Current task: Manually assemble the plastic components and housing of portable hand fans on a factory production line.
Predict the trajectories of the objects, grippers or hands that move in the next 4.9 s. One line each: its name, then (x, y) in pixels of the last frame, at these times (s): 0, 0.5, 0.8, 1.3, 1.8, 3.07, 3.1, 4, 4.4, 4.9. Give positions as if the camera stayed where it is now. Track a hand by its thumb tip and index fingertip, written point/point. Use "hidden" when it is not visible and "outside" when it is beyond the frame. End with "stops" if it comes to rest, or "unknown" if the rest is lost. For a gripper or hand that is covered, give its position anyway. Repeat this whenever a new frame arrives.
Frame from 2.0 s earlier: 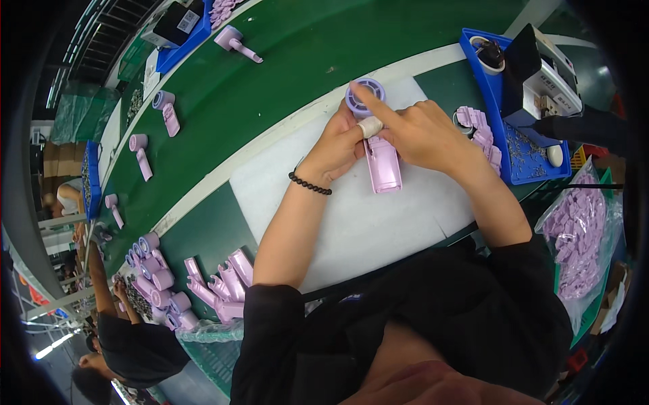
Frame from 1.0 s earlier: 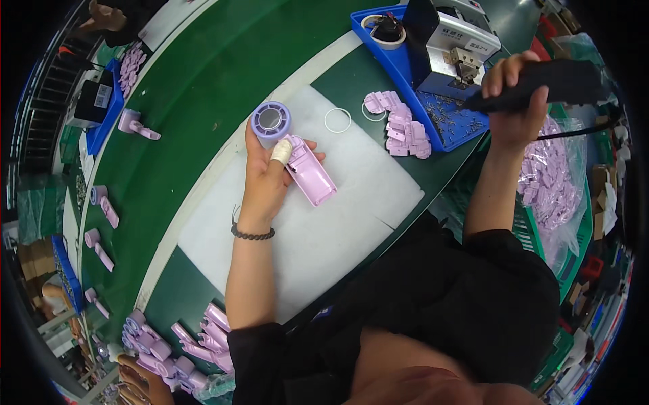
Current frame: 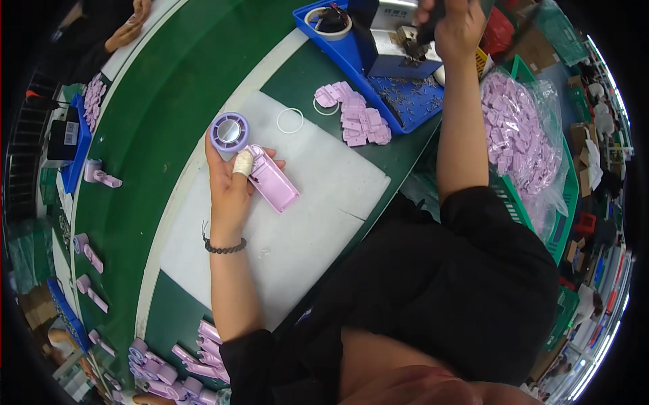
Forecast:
pink and purple hand fan: (255, 162) (271, 161) (274, 162) (273, 162) (269, 153) (174, 152) (175, 151) (188, 149) stops
black electric screwdriver: (441, 15) (433, 70) (318, 92) (285, 106) (389, 76) (482, 50) stops
thin white loop band: hidden (264, 253) (264, 253) (264, 253) (264, 253) (237, 174) (233, 165) (194, 132) (196, 128) (202, 118)
left hand: (245, 155)/(219, 123) (257, 154)/(229, 119) (259, 156)/(240, 121) (256, 160)/(238, 120) (255, 149)/(232, 113) (178, 152)/(143, 149) (179, 151)/(144, 149) (198, 150)/(153, 140) (197, 152)/(145, 149) (183, 160)/(147, 164)
right hand: outside (489, 79)/(398, 10) (384, 130)/(256, 68) (338, 155)/(229, 108) (409, 80)/(340, 21) (249, 175)/(246, 177) (244, 166)/(243, 170) (202, 124)/(204, 127) (205, 120)/(207, 123) (222, 93)/(218, 96)

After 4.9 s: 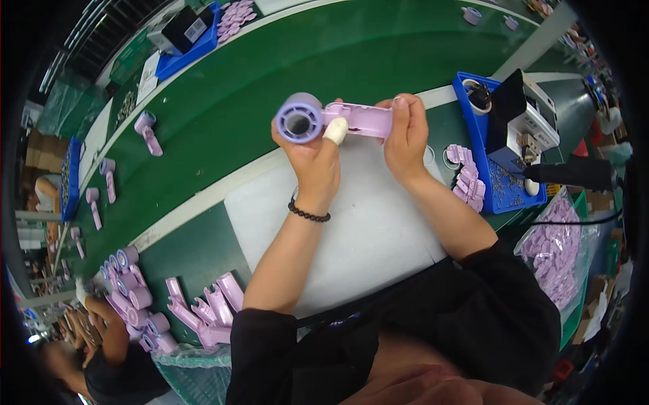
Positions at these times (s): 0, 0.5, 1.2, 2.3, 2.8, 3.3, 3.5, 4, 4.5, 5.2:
pink and purple hand fan: (340, 119) (362, 176) (355, 165) (347, 167) (332, 157) (317, 149) (325, 156) (354, 179) (351, 183) (345, 176)
thin white loop band: (370, 106) (358, 121) (373, 112) (362, 126) (355, 116) (393, 184) (400, 162) (393, 139) (388, 144) (375, 140)
left hand: (333, 126)/(291, 105) (364, 162)/(373, 160) (356, 142)/(368, 142) (346, 129)/(362, 150) (329, 125)/(342, 136) (324, 130)/(334, 133) (326, 135)/(338, 136) (357, 164)/(371, 157) (364, 152)/(374, 147) (366, 147)/(367, 154)
right hand: (395, 100)/(387, 100) (375, 108)/(368, 113) (379, 112)/(375, 116) (367, 116)/(377, 136) (373, 137)/(370, 150) (399, 175)/(392, 179) (401, 165)/(393, 169) (400, 140)/(394, 143) (391, 150)/(385, 148) (373, 154)/(367, 149)

